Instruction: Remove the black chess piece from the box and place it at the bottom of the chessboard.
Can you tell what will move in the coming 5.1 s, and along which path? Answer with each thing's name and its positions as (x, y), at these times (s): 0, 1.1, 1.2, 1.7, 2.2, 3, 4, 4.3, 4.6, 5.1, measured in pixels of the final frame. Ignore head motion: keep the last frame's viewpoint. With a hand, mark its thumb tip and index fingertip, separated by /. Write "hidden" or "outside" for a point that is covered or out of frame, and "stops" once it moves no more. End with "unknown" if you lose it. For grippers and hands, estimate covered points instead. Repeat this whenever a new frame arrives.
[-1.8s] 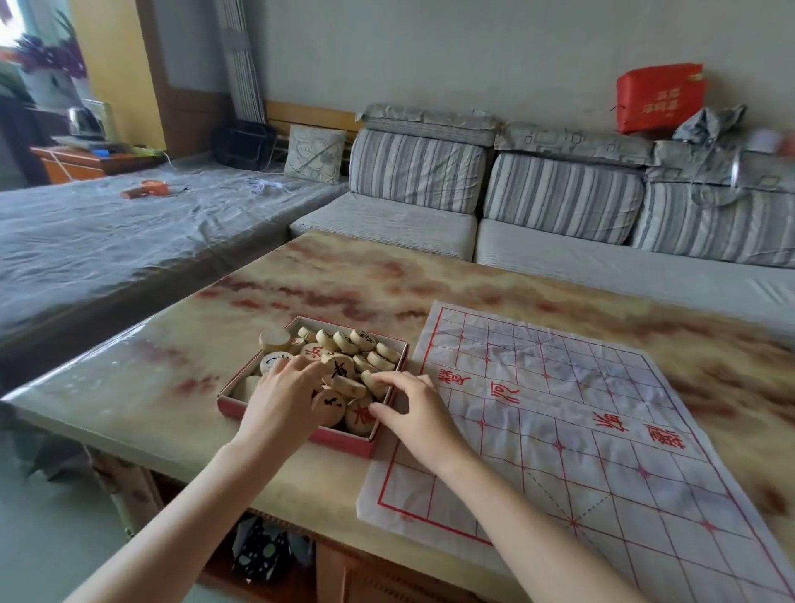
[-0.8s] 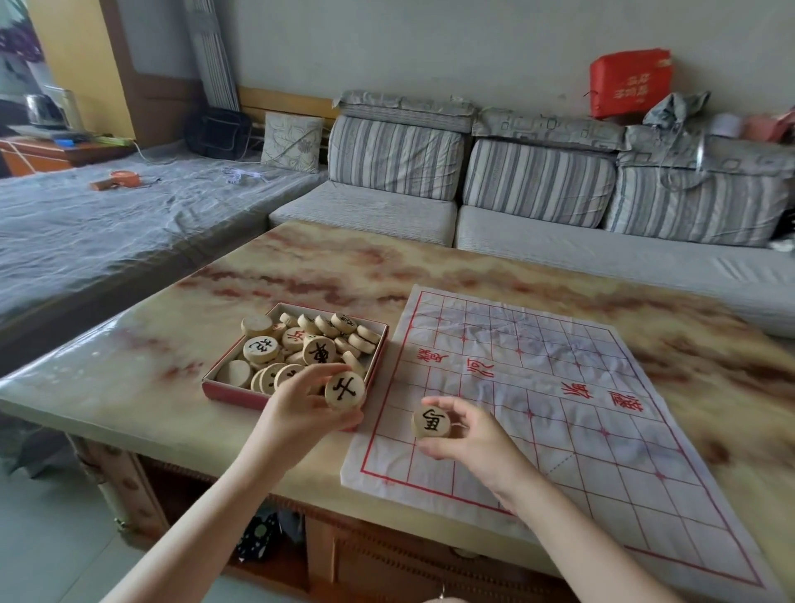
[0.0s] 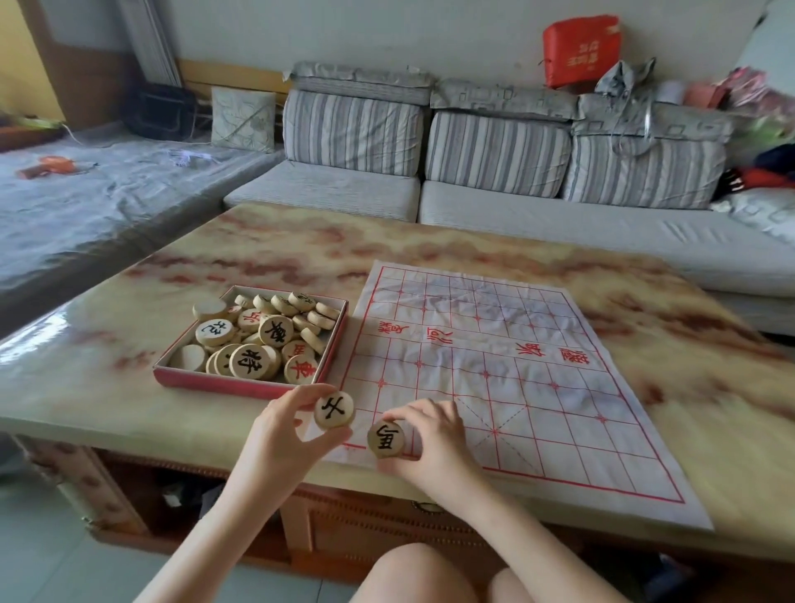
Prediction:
black horse chess piece: (386, 438) (363, 439) stops
black advisor chess piece: (333, 409) (466, 453) (466, 454) hidden hidden (463, 456) stops
black general chess piece: (250, 362) (250, 362) (250, 362) (250, 362) (228, 357) (260, 405) (508, 462) stops
black chariot chess piece: (276, 331) (276, 331) (276, 331) (276, 331) (276, 331) (371, 362) (659, 462) (689, 484) (681, 491) (682, 490)
left hand: (349, 436)/(337, 387) (480, 468)/(473, 414) (482, 472)/(472, 409) (269, 375)/(263, 341) (251, 359)/(242, 344) (283, 429)/(268, 376) (539, 476)/(514, 432) (539, 479)/(512, 420) (552, 471)/(534, 426) (495, 453)/(484, 411)
right hand: (371, 457)/(378, 413) (515, 469)/(512, 437) (508, 469)/(506, 435) (377, 408)/(370, 379) (311, 354)/(303, 330) (371, 370)/(365, 349) (648, 486)/(650, 441) (676, 507)/(682, 464) (667, 510)/(682, 473) (603, 456)/(604, 417)

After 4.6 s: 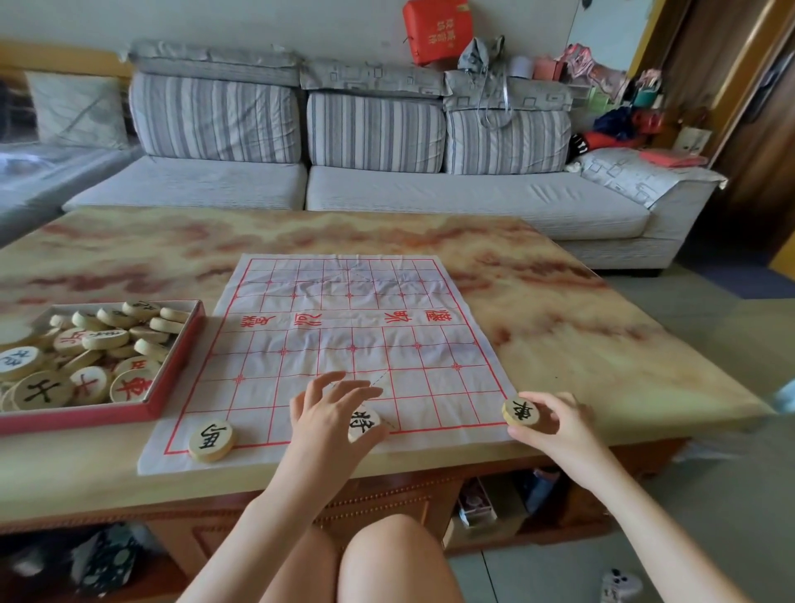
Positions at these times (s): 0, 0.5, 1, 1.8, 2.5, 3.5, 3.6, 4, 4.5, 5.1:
black advisor chess piece: (42, 392) (42, 392) (42, 392) outside outside (393, 414) (396, 418) (405, 422) stops
black elephant chess piece: hidden hidden hidden (8, 398) (80, 353) (452, 399) (450, 407) (444, 420) stops
left hand: (388, 424)/(383, 386) (327, 421)/(330, 384) (95, 419)/(92, 387) outside (20, 414)/outside (410, 424)/(399, 381) (414, 427)/(403, 383) (419, 434)/(411, 390) (336, 385)/(337, 358) (48, 385)/(55, 357)
right hand: (507, 431)/(516, 397) (438, 399)/(439, 364) (219, 391)/(213, 366) (84, 377)/(70, 360) (101, 341)/(80, 327) (440, 420)/(442, 380) (439, 428)/(438, 386) (433, 436)/(433, 395) (372, 397)/(370, 359) (155, 374)/(153, 349)

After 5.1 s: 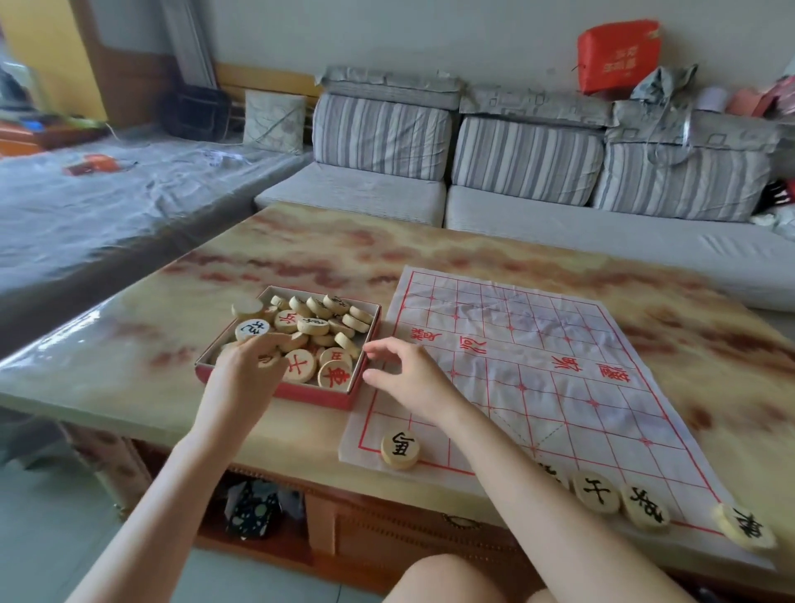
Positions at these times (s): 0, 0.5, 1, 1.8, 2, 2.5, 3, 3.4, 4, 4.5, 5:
black elephant chess piece: (313, 326) (309, 325) (315, 333) (448, 426) (455, 455) (447, 458) stops
black cannon chess piece: (252, 329) (254, 329) (274, 326) (371, 375) (403, 396) (404, 393) (415, 386) stops
black soldier chess piece: hidden hidden (258, 338) (258, 338) (258, 338) (258, 338) (258, 338) (258, 338) (262, 338) (272, 341) (366, 357)
black cannon chess piece: hidden hidden hidden (337, 303) (337, 303) (337, 303) (337, 303) (337, 303) (333, 301) (331, 307) (467, 360)
left hand: (286, 360)/(292, 337) (265, 338)/(256, 310) (288, 338)/(268, 311) (387, 389)/(381, 349) (422, 413)/(414, 368) (422, 407)/(412, 359) (434, 392)/(425, 354) (341, 356)/(345, 331) (273, 337)/(267, 316) (292, 353)/(281, 316) (383, 371)/(375, 330)
right hand: (364, 371)/(360, 347) (296, 324)/(314, 307) (301, 339)/(318, 307) (436, 441)/(436, 388) (445, 473)/(445, 412) (439, 461)/(445, 406) (452, 439)/(448, 395) (391, 385)/(386, 355) (332, 307)/(335, 281) (325, 319)/(327, 296) (450, 377)/(458, 345)

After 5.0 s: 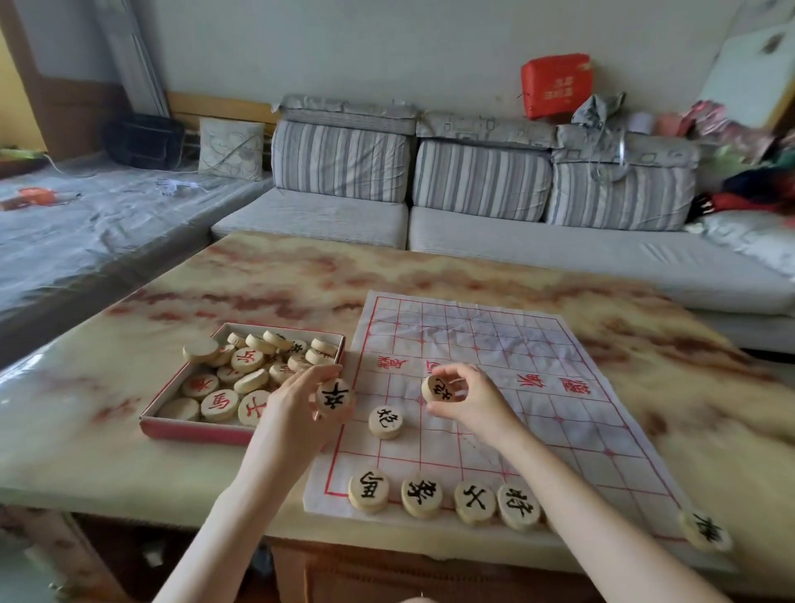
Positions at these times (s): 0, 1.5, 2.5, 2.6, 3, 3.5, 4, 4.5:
black soldier chess piece: (334, 395) (625, 419) stops
black cannon chess piece: (439, 389) (614, 452) stops
black horse chess piece: hidden hidden hidden hidden hidden (250, 347) (252, 337) (330, 382)
black chariot chess piece: hidden hidden hidden hidden (299, 343) (280, 337) (303, 339) (418, 381)
left hand: (352, 409)/(343, 366) (642, 435)/(632, 401) (345, 370)/(354, 348) (309, 369)/(316, 346) (265, 351)/(263, 323) (273, 351)/(262, 339) (272, 360)/(254, 318) (342, 412)/(336, 365)
right hand: (423, 408)/(429, 374) (677, 448)/(670, 423) (456, 397)/(448, 371) (417, 392)/(409, 366) (314, 358)/(311, 335) (283, 337)/(273, 326) (292, 349)/(298, 314) (404, 392)/(406, 363)

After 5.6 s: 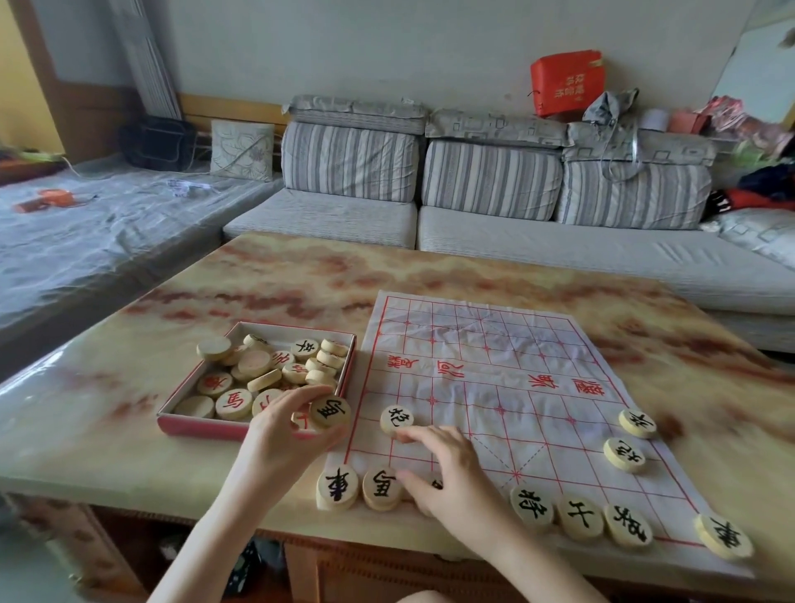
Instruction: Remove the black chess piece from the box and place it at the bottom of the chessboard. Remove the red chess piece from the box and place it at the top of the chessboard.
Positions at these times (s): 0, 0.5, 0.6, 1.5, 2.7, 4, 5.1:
black horse chess piece: (330, 413) (479, 422) (524, 437) (709, 532) (669, 527) hidden hidden
red soldier chess piece: hidden hidden hidden hidden (215, 348) (208, 348) (276, 355)
left hand: (345, 433)/(337, 387) (485, 444)/(476, 400) (527, 460)/(516, 414) (715, 542)/(689, 475) (251, 402)/(254, 377) (229, 372)/(211, 329) (294, 379)/(281, 337)
right hand: (395, 465)/(389, 424) (554, 469)/(547, 433) (592, 479)/(586, 442) (734, 540)/(723, 501) (347, 405)/(341, 378) (248, 337)/(250, 340) (363, 390)/(368, 354)

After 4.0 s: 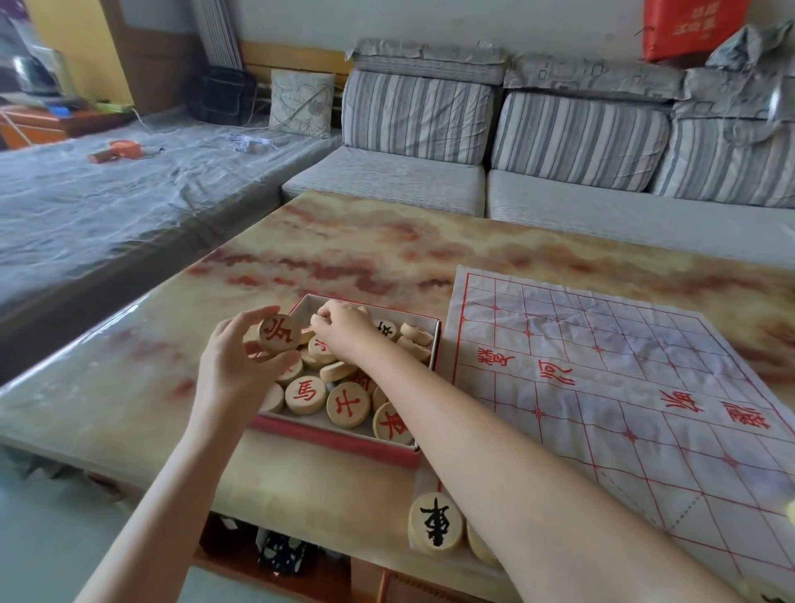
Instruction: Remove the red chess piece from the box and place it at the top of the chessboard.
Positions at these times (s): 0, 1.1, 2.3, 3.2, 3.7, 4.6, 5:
red soldier chess piece: (280, 332) (365, 353) (466, 316) stops
black soldier chess piece: (385, 329) (385, 329) (385, 329) (385, 331) (368, 303) (352, 324) (396, 326)
black soldier chess piece: hidden hidden hidden (407, 376) (407, 376) (390, 395) (466, 368)
left hand: (300, 358)/(281, 305) (381, 379)/(366, 324) (476, 319)/(462, 294) (383, 327)/(376, 315) (365, 299)/(367, 277) (367, 352)/(356, 305) (413, 349)/(399, 304)
right hand: (319, 316)/(319, 318) (455, 393)/(460, 348) (524, 373)/(516, 345) (443, 357)/(430, 331) (403, 372)/(401, 351) (399, 401)/(370, 365) (459, 383)/(456, 337)

